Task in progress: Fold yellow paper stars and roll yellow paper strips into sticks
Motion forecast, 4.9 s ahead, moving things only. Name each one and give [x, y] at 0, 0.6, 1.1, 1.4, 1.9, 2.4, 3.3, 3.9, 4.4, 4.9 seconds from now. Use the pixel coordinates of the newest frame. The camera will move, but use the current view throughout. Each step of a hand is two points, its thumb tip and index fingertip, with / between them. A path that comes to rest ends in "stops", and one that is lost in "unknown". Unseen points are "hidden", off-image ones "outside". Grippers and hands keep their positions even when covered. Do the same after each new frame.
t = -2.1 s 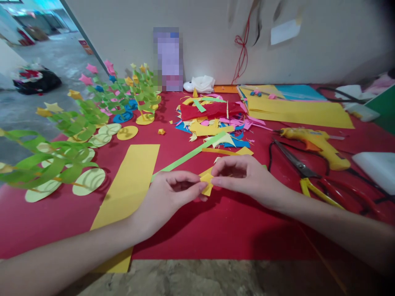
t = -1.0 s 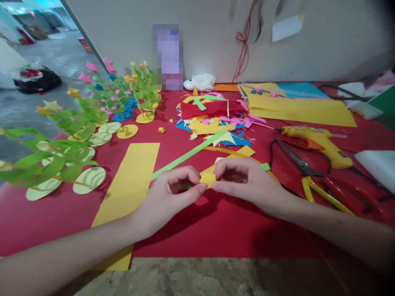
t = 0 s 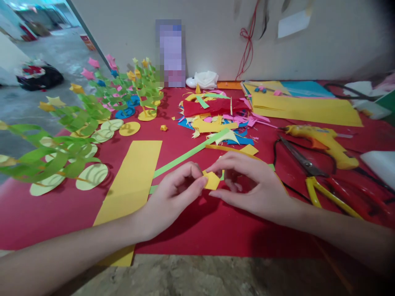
yellow folded paper star: [211, 181] [215, 188] [214, 186] [215, 183] [214, 183] [215, 183] [217, 184] [216, 184] [216, 185] [216, 188]
left hand: [205, 178]/[199, 190] [209, 184]/[201, 194] [209, 180]/[201, 193] [209, 180]/[204, 192] [209, 181]/[207, 187] [209, 180]/[208, 186] [212, 183]/[208, 192] [208, 180]/[205, 194] [207, 186]/[208, 193] [210, 188]/[206, 198]

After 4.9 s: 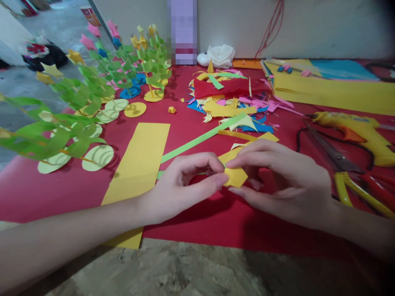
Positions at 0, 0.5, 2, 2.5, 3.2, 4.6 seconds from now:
left hand: [228, 177]/[223, 188] [224, 168]/[223, 182] [226, 169]/[220, 181] [226, 169]/[221, 180] [223, 167]/[219, 180] [229, 172]/[224, 184]
right hand: [235, 190]/[229, 169] [234, 189]/[231, 170] [234, 184]/[231, 167] [230, 182]/[231, 166] [230, 184]/[232, 168] [234, 185]/[234, 170]

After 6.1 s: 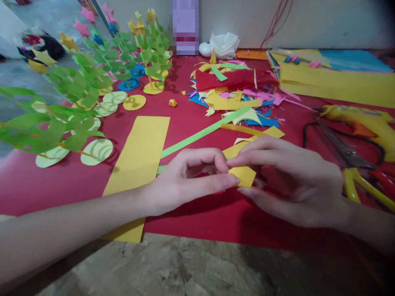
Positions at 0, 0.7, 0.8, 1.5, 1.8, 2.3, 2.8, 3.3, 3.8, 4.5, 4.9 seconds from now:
yellow folded paper star: [243, 177] [242, 171] [241, 170] [242, 166] [240, 165] [237, 163] [234, 166] [236, 163] [236, 163] [235, 173] [287, 182]
left hand: [237, 179]/[224, 184] [235, 172]/[243, 187] [235, 171]/[241, 186] [228, 161]/[220, 185] [230, 162]/[224, 180] [220, 154]/[218, 174] [232, 164]/[236, 172] [224, 160]/[210, 189] [229, 161]/[220, 173] [236, 168]/[220, 186] [278, 177]/[247, 208]
right hand: [243, 188]/[233, 167] [242, 184]/[233, 163] [243, 183]/[234, 164] [240, 178]/[232, 157] [239, 174]/[231, 153] [239, 174]/[228, 156] [236, 177]/[219, 153] [239, 175]/[226, 156] [238, 173]/[226, 156] [237, 182]/[231, 166] unknown

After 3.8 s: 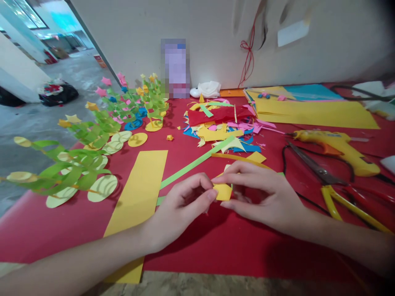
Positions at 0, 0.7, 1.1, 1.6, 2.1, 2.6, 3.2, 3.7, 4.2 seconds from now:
yellow folded paper star: [222, 192] [222, 201] [248, 212] [273, 209] [271, 207] [273, 214] [279, 227] [263, 206] [269, 207]
left hand: [216, 191]/[210, 202] [223, 197]/[210, 215] [244, 207]/[226, 235] [264, 224]/[249, 213] [245, 210]/[240, 205] [239, 214]/[240, 214] [252, 231]/[245, 225] [240, 220]/[237, 217] [251, 226]/[235, 216]
right hand: [224, 202]/[213, 188] [223, 210]/[217, 197] [257, 234]/[241, 207] [283, 226]/[268, 200] [279, 218]/[263, 201] [280, 229]/[259, 209] [279, 232]/[250, 212] [288, 209]/[275, 206] [286, 207]/[267, 194]

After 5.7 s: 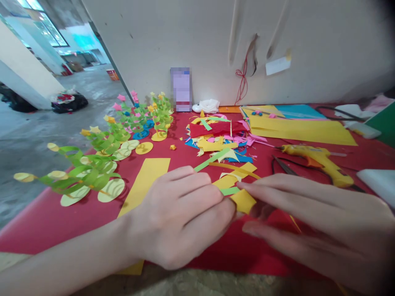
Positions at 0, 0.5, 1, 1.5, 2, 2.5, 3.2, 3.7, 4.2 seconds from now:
yellow folded paper star: [243, 201] [246, 198] [247, 201] [246, 198] [250, 221] [240, 203] [249, 209] [250, 214] [243, 214]
left hand: [227, 207]/[221, 214] [236, 201]/[227, 199] [230, 202]/[229, 201] [225, 200]/[227, 198] [236, 224]/[229, 230] [232, 217]/[226, 217] [240, 215]/[230, 207] [235, 214]/[228, 218] [225, 219]/[225, 225]
right hand: [258, 216]/[243, 198] [267, 207]/[247, 195] [261, 206]/[247, 202] [264, 207]/[245, 193] [263, 221]/[240, 212] [261, 211]/[250, 201] [267, 207]/[260, 212] [278, 222]/[251, 216] [266, 221]/[263, 218]

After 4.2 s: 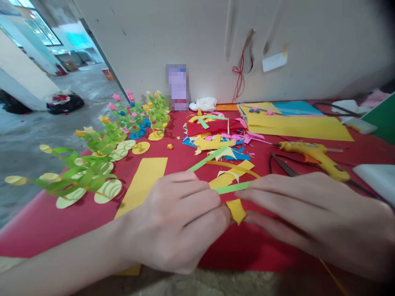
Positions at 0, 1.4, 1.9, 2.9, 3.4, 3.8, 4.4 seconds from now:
yellow folded paper star: [236, 211] [240, 216] [239, 213] [240, 205] [247, 224] [244, 221] [238, 207]
left hand: [219, 216]/[219, 223] [226, 219]/[221, 225] [239, 230]/[225, 213] [230, 211]/[225, 213] [233, 226]/[234, 230] [234, 222]/[233, 217] [231, 210]/[229, 216]

